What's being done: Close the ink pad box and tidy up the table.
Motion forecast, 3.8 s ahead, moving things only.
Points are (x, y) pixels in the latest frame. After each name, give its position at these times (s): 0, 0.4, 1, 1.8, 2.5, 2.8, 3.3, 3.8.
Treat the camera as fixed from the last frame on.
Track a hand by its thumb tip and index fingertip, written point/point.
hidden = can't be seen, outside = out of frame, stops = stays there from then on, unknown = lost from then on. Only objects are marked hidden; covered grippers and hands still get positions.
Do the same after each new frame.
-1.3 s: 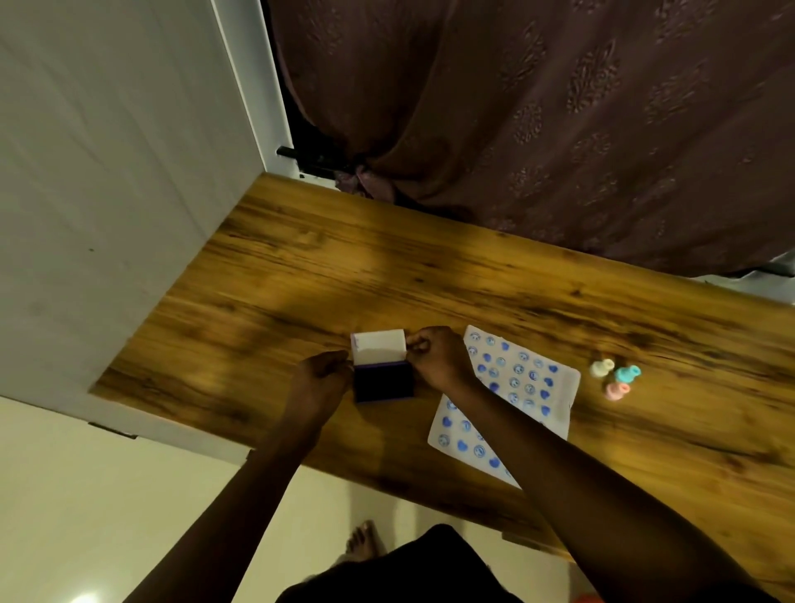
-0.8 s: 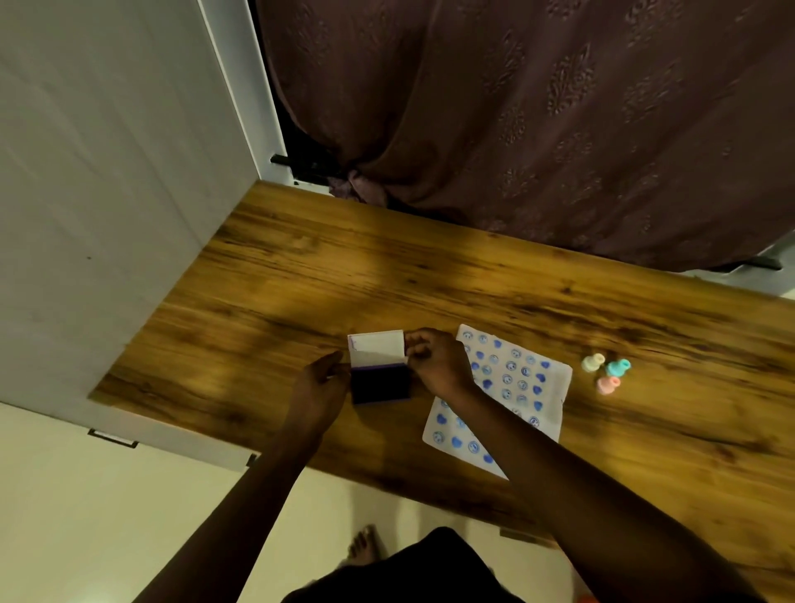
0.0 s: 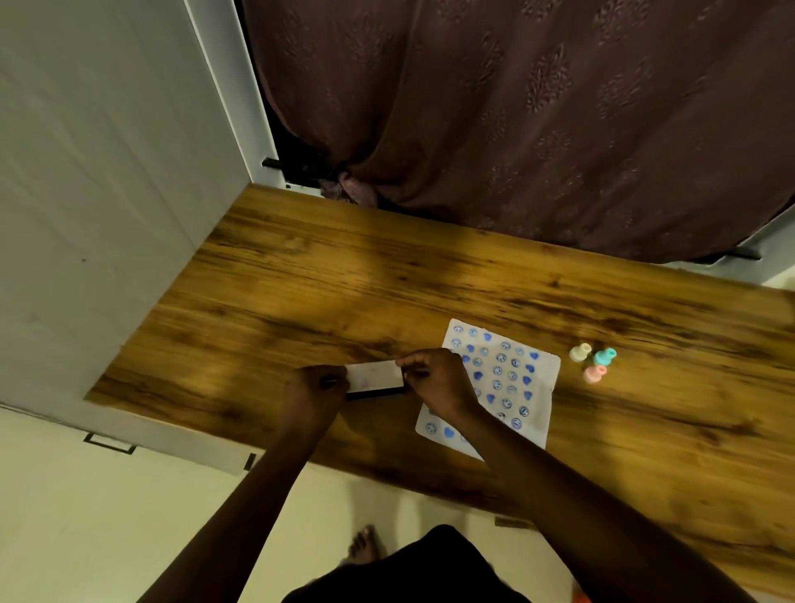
white-lidded ink pad box: (375, 379) (373, 381) (373, 379) (373, 383) (480, 375) (564, 398) (603, 414) (605, 415)
left hand: (345, 384)/(346, 377) (353, 390)/(348, 375) (350, 391)/(347, 374) (352, 391)/(342, 377) (452, 376)/(452, 360) (529, 393)/(532, 372) (576, 405)/(570, 385) (583, 399)/(576, 388)
right hand: (409, 372)/(399, 363) (402, 377)/(399, 363) (398, 373)/(399, 360) (400, 377)/(397, 367) (515, 384)/(514, 363) (597, 412)/(593, 393) (638, 430)/(631, 412) (635, 426)/(632, 413)

